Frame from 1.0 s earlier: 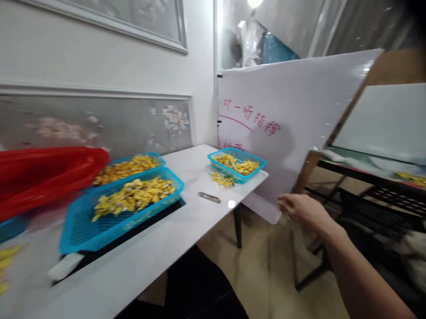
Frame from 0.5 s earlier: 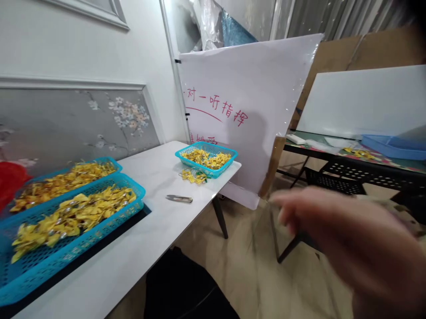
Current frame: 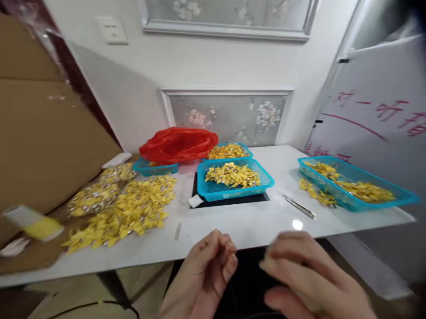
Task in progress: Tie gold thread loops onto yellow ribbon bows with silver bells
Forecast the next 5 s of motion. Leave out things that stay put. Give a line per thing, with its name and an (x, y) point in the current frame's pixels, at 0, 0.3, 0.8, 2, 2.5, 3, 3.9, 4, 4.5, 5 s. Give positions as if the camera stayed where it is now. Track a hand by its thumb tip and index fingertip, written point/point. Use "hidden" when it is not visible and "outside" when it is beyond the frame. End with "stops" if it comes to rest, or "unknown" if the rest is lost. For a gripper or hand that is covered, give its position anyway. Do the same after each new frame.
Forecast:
thin gold thread: hidden (224, 253) (238, 283) (201, 306) (244, 274) (224, 295) (239, 274) (241, 273) (241, 269) (245, 268)
left hand: (222, 235)/(223, 239) (227, 249)/(223, 264) (224, 256)/(225, 282) (203, 267)/(195, 286) (218, 275)/(209, 299) (217, 272)/(217, 306) (203, 210)/(201, 203) (202, 211)/(200, 203) (204, 209)/(201, 202) (213, 227)/(216, 228)
right hand: (257, 269)/(249, 263) (240, 253)/(221, 262) (248, 220)/(241, 223) unknown

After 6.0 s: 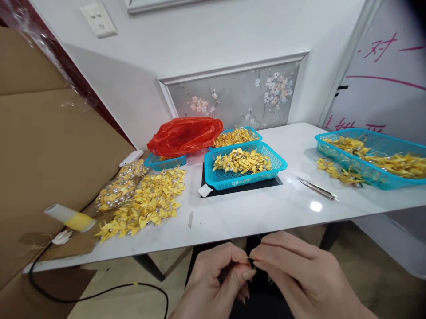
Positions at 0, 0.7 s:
left hand: (248, 262)/(247, 286) (239, 256)/(237, 282)
right hand: (264, 256)/(252, 269) (258, 262)/(247, 269)

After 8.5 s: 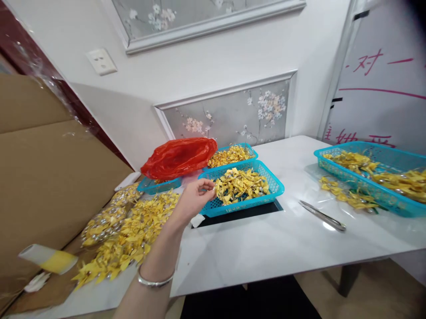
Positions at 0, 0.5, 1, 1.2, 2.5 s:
yellow ribbon bow with silver bell and gold ring: hidden (214, 188) (237, 257) (233, 300) (226, 312)
left hand: (218, 187)/(218, 183) (211, 175)/(211, 170) (239, 253)/(236, 246) (233, 291)/(236, 281) outside

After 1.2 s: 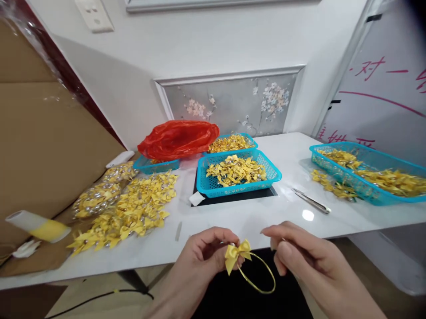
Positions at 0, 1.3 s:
yellow ribbon bow with silver bell and gold ring: (238, 254) (230, 264)
left hand: (239, 247)/(239, 242) (232, 281)/(220, 273)
right hand: (274, 242)/(257, 234) (241, 267)/(234, 274)

